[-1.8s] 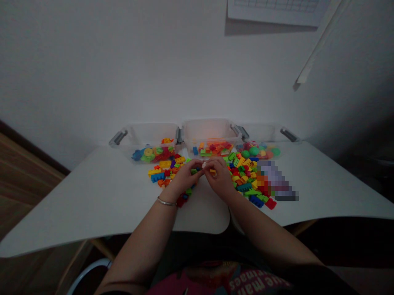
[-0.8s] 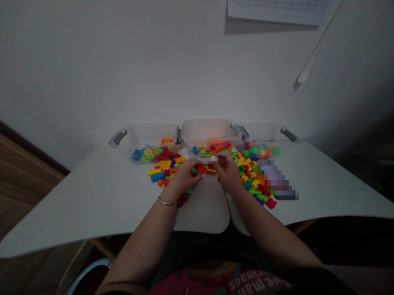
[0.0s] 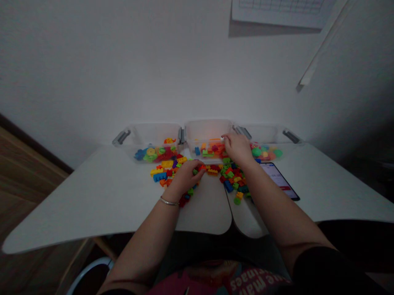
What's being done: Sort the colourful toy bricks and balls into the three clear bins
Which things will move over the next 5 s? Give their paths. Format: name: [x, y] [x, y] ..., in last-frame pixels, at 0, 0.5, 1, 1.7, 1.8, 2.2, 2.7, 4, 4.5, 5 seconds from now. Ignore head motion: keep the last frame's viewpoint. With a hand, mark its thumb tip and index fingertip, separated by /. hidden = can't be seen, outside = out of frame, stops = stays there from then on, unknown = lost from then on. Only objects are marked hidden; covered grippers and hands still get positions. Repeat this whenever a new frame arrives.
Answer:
small white toy piece: [222, 138] [219, 147] stops
small orange-red toy piece: [203, 168] [203, 168] [204, 167] [205, 167] [206, 167] [211, 166] [235, 132] [228, 146] stops
left hand: [204, 169]/[205, 167] [205, 170]/[205, 167] [205, 169]/[205, 166] [204, 171]/[206, 165] [205, 171]/[207, 166] [206, 172]/[207, 164] [196, 166]/[198, 163] stops
right hand: [225, 138]/[221, 139] [223, 139]/[220, 142] [228, 149]/[224, 141] [206, 173]/[208, 172] [206, 173]/[209, 170] [211, 168]/[213, 164] [235, 134]/[235, 130] [220, 164]/[217, 163] [216, 175]/[212, 172] [214, 176]/[212, 177]

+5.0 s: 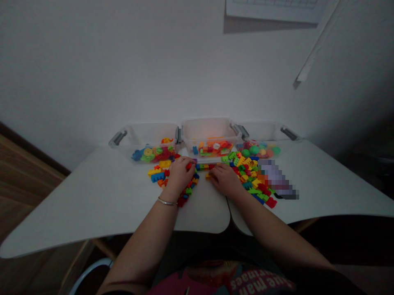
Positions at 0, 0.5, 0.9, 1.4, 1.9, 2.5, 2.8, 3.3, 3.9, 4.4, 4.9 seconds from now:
long yellow toy piece: [209, 175] [221, 147] [223, 129] [215, 144] stops
small red toy piece: hidden [213, 168] [213, 168] [213, 168] [213, 168] [213, 169] [212, 169] [214, 170] [216, 168] [232, 129] hidden
right hand: [212, 175]/[210, 177] [223, 151]/[219, 144] [225, 131]/[221, 128] [221, 137]/[222, 145] [226, 135]/[221, 135] [213, 172]/[210, 169] [214, 175]/[211, 168] [216, 172]/[214, 168] [219, 170]/[214, 168] [235, 130]/[227, 126] [226, 136]/[223, 142]

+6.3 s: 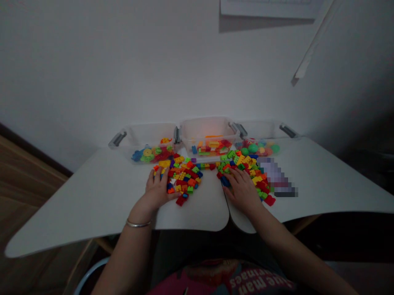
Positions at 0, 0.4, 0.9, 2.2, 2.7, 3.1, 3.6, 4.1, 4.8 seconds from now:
heap of mostly red, orange and yellow bricks: [183, 176] [194, 178] [196, 181] [193, 176] [194, 179] stops
tiny toy piece: hidden hidden hidden hidden [219, 180] [187, 152] hidden hidden hidden
left hand: [178, 193]/[165, 169] [193, 192]/[179, 167] [193, 208]/[190, 173] [210, 194]/[212, 177] [221, 184]/[219, 183] [184, 153]/[188, 150] [159, 142]/[160, 146] [163, 143]/[162, 142] [198, 171]/[201, 168]
right hand: [224, 186]/[225, 174] [225, 184]/[225, 174] [234, 187]/[236, 173] [230, 193]/[229, 190] [220, 187]/[220, 182] [222, 191]/[219, 184] [222, 192]/[217, 188] [218, 195]/[210, 186] [217, 193]/[211, 189]

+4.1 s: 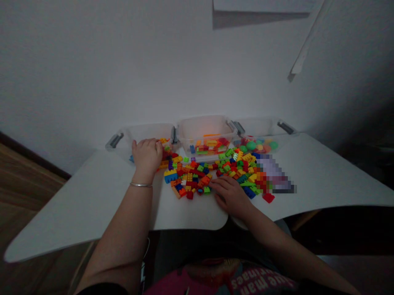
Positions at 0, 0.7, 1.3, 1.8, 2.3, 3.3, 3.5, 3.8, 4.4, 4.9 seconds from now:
tiny dark toy piece: hidden hidden [216, 182] [252, 135] hidden hidden hidden hidden hidden hidden
left hand: [159, 143]/[159, 143] [196, 171]/[199, 168] [189, 169]/[193, 166] [188, 169]/[191, 165] [188, 169]/[192, 168] [190, 170]/[193, 170] [191, 171]/[194, 171] [195, 175]/[199, 174] [204, 182]/[205, 174] [202, 178]/[208, 173]
right hand: [217, 194]/[208, 185] [215, 192]/[210, 188] [223, 186]/[215, 185] [258, 136]/[250, 134] [245, 140]/[246, 141] [201, 193]/[199, 190] [202, 192]/[200, 190] [202, 191]/[201, 191] [208, 180]/[208, 173] [207, 180]/[204, 171]

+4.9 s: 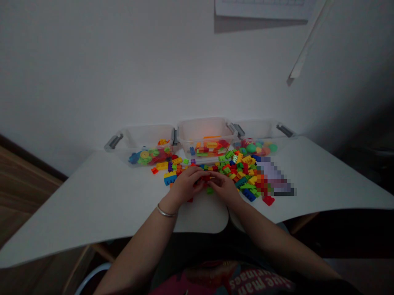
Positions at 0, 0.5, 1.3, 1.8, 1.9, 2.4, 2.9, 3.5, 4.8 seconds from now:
small blue toy piece: hidden [209, 180] [227, 162] [250, 139] [250, 139] hidden hidden hidden hidden
small orange toy piece: hidden hidden hidden hidden hidden hidden hidden [196, 188] [252, 136]
left hand: [203, 181]/[209, 175] [200, 180]/[209, 175] [192, 176]/[194, 172] [190, 176]/[191, 174] [190, 176]/[191, 174] [190, 176]/[190, 174] [190, 173]/[190, 173] [190, 173]/[192, 169] [190, 174]/[193, 171]
right hand: [207, 183]/[205, 173] [208, 183]/[207, 176] [226, 165]/[228, 162] [250, 138]/[250, 138] [250, 139]/[249, 138] [249, 141]/[246, 141] [202, 191]/[197, 191] [198, 195]/[195, 194] [253, 137]/[249, 135]

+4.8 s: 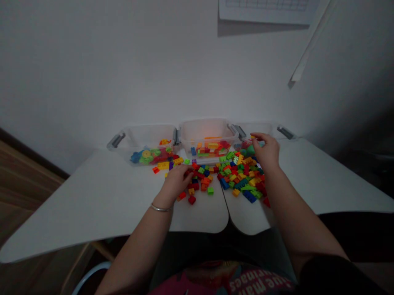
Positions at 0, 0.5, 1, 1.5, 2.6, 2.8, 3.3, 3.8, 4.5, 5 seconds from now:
small dark red toy piece: hidden hidden hidden hidden [204, 172] [219, 143] [219, 135] hidden hidden hidden
left hand: [192, 173]/[194, 171] [192, 174]/[194, 171] [194, 176]/[196, 171] [195, 176]/[197, 171] [197, 178]/[199, 177] [192, 173]/[193, 170] [185, 172]/[189, 166] [187, 174]/[193, 168] [187, 171]/[192, 168] [190, 173]/[195, 173]
right hand: [254, 139]/[251, 136] [251, 142]/[248, 143] [247, 144]/[245, 137] [204, 180]/[202, 171] [207, 173]/[203, 171] [221, 146]/[218, 144] [221, 134]/[217, 136] [220, 137]/[218, 142] [234, 172]/[230, 165] [230, 180]/[231, 171]

